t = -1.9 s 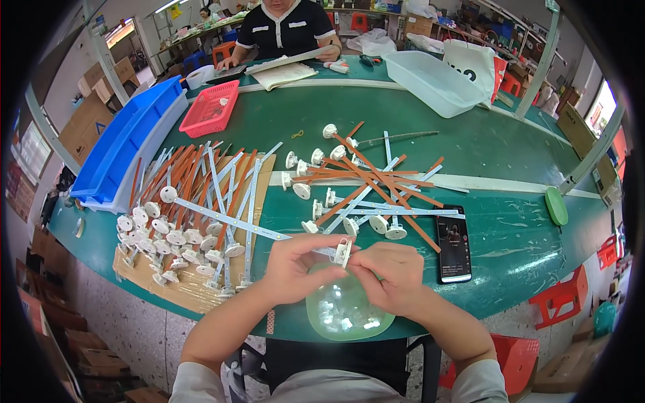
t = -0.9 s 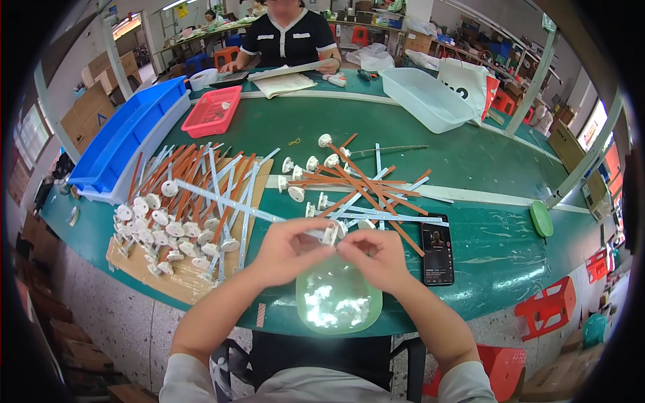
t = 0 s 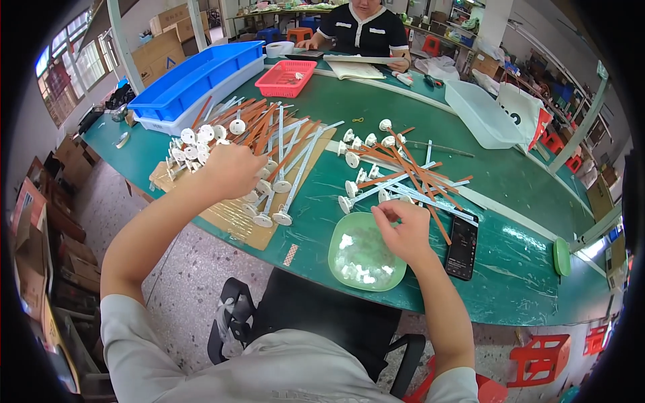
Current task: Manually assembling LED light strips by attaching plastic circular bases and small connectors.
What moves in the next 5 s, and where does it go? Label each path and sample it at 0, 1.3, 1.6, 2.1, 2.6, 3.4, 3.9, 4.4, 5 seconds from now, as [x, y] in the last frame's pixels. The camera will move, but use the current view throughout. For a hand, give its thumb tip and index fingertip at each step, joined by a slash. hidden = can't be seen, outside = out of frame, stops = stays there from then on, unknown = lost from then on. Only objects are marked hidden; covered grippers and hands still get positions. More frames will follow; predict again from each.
LED strip with round white base: hidden hidden hidden hidden [404, 125] [388, 118] [345, 136] [359, 146] [351, 144]
left hand: [255, 179]/[256, 161] [389, 141]/[404, 140] [387, 141]/[400, 144] [376, 142]/[374, 141] [373, 131]/[372, 127] [400, 192]/[412, 182] [381, 212]/[393, 207] [377, 220]/[394, 204] [376, 216]/[394, 201]
right hand: [379, 210]/[382, 210] [374, 222]/[378, 221] [372, 224]/[376, 223] [371, 226]/[375, 226] [380, 220]/[383, 218] [393, 210]/[409, 202] [381, 220]/[386, 206] [382, 223]/[387, 208] [388, 216]/[386, 207]

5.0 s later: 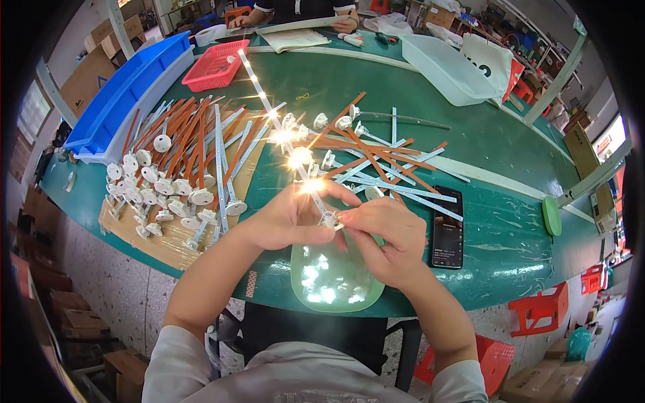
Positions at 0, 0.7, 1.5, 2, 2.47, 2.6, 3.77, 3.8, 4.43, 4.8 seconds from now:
LED strip with round white base: [288, 143] [256, 139] [245, 142] [239, 140] [236, 140] [236, 141] [174, 264] [174, 284] [211, 353] [222, 346]
left hand: [337, 239]/[358, 204] [345, 200]/[342, 177] [343, 206]/[335, 183] [346, 214]/[338, 187] [346, 217]/[340, 187] [347, 218]/[341, 188] [323, 340]/[322, 274] [313, 370]/[316, 303] outside/[282, 364] [268, 396]/[287, 361]
right hand: [354, 226]/[348, 220] [351, 220]/[364, 210] [332, 272]/[321, 262] [328, 258]/[319, 251] [328, 254]/[323, 249] [326, 255]/[319, 250] [352, 303]/[360, 290] [350, 320]/[360, 307] [309, 360]/[325, 350] [311, 357]/[322, 347]

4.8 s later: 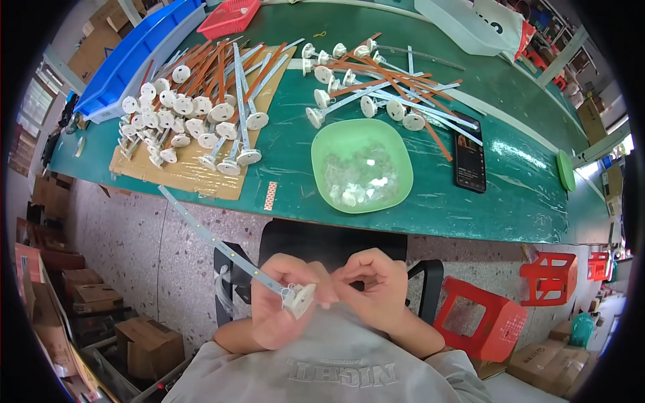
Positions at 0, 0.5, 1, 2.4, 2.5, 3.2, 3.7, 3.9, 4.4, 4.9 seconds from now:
LED strip with round white base: [232, 254] [214, 258] [216, 279] [265, 268] [263, 266] [266, 271] [237, 210] [175, 164] [238, 237] [229, 252]
left hand: [285, 320]/[309, 275] [244, 322]/[283, 290] [276, 329]/[300, 302] [343, 325]/[347, 263] [341, 322]/[345, 260] [349, 312]/[340, 259] [333, 310]/[325, 214] [270, 241]/[237, 169] [304, 282]/[315, 211] [330, 286]/[327, 223]
right hand: [333, 283]/[346, 269] [320, 292]/[325, 280] [335, 290]/[334, 288] [362, 286]/[365, 282] [361, 283]/[363, 279] [357, 282]/[357, 273] [367, 274]/[369, 264] [411, 222]/[423, 211] [341, 261]/[346, 248] [338, 263]/[337, 259]

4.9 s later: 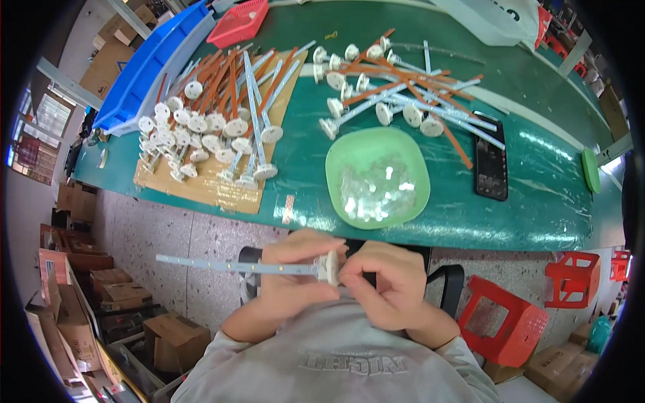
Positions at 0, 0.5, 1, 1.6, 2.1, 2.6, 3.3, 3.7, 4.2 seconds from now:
LED strip with round white base: [247, 267] [205, 233] [134, 54] [150, 97] hidden hidden hidden hidden hidden
LED strip with round white base: hidden hidden hidden hidden hidden hidden [367, 99] [344, 176] [351, 155]
left hand: [340, 299]/[339, 239] [323, 261]/[313, 209] [156, 135]/[138, 131] [154, 128]/[146, 112] [297, 70]/[296, 61] [377, 52]/[393, 52] [368, 210]/[393, 182] [360, 282]/[384, 260] [370, 272]/[385, 253]
right hand: [350, 275]/[348, 273] [349, 257]/[350, 251] [491, 204]/[503, 217] [477, 201]/[481, 207] [471, 202]/[475, 213] [462, 202]/[470, 213] [402, 232]/[421, 213] [376, 280]/[390, 274] [389, 270]/[392, 267]

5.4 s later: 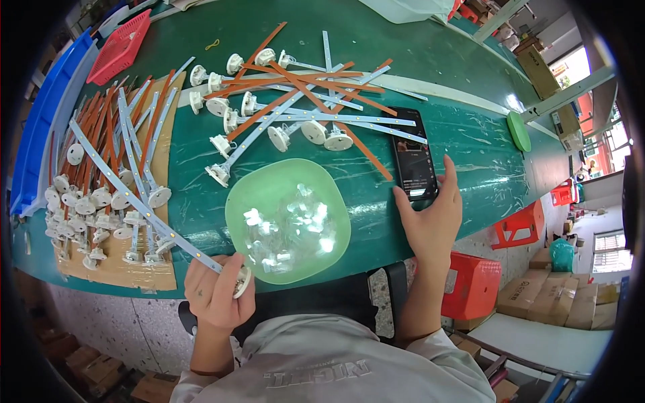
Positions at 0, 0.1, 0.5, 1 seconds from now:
black smartphone: [414, 156] [417, 163] [414, 190] [414, 190]
right hand: [407, 192]/[454, 156] [408, 200]/[455, 164] [400, 236]/[432, 206] [296, 261]/[293, 249]

